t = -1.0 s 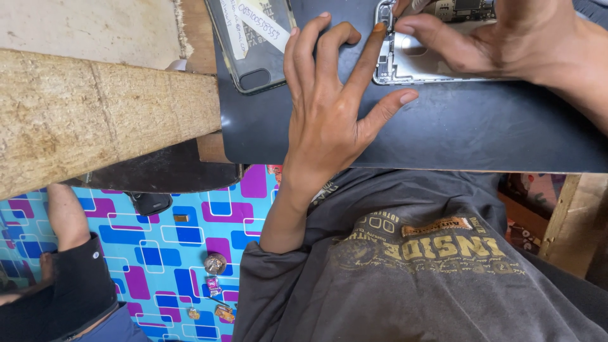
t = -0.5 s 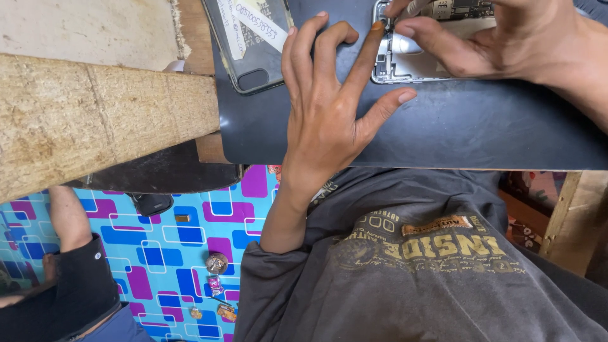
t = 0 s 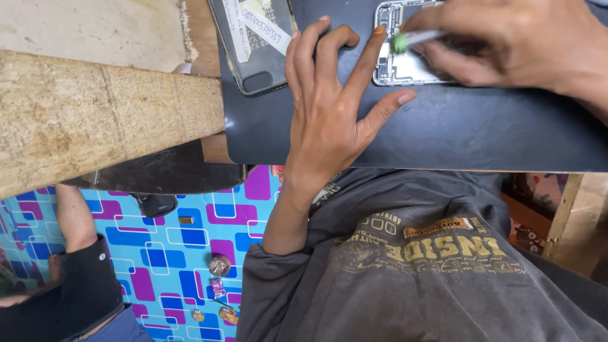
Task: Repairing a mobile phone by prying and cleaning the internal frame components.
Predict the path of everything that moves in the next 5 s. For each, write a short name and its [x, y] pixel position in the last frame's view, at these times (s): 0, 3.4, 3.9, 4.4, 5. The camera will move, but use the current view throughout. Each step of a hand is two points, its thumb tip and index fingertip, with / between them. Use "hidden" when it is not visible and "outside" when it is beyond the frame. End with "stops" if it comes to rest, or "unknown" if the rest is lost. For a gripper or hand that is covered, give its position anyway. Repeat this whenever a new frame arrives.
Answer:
left hand: [411, 91]/[383, 35] [381, 57]/[379, 22] [381, 45]/[364, 4] [387, 16]/outside [381, 18]/outside

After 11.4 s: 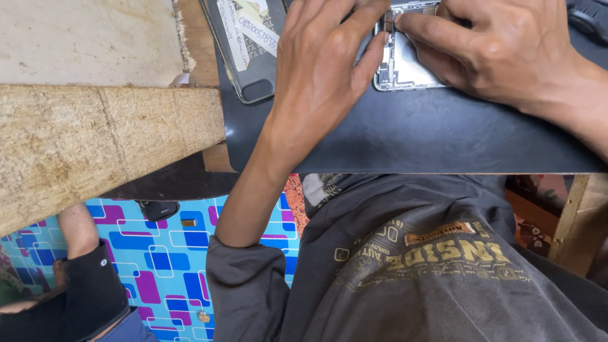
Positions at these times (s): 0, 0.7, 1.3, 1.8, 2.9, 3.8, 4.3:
left hand: [383, 29]/[386, 4] [383, 30]/[385, 5] [383, 30]/[386, 7] [382, 33]/[384, 8] [381, 36]/[386, 9] [391, 53]/[385, 27] [409, 61]/[374, 32]
right hand: [408, 28]/[408, 17] [410, 27]/[408, 18] [405, 29]/[404, 18] [412, 23]/[403, 11] [411, 36]/[404, 24] [409, 42]/[405, 24] [410, 28]/[406, 12]

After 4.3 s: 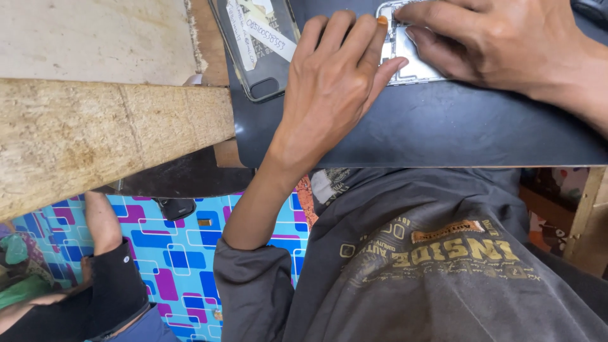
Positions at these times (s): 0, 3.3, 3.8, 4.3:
small phone camera module with flex connector: [386, 13] outside stops
left hand: [408, 54]/[372, 27] [398, 28]/[383, 15] [416, 37]/[383, 9] [418, 41]/[382, 9]
right hand: [411, 22]/[406, 7] [416, 4]/outside [416, 9]/outside [414, 9]/outside

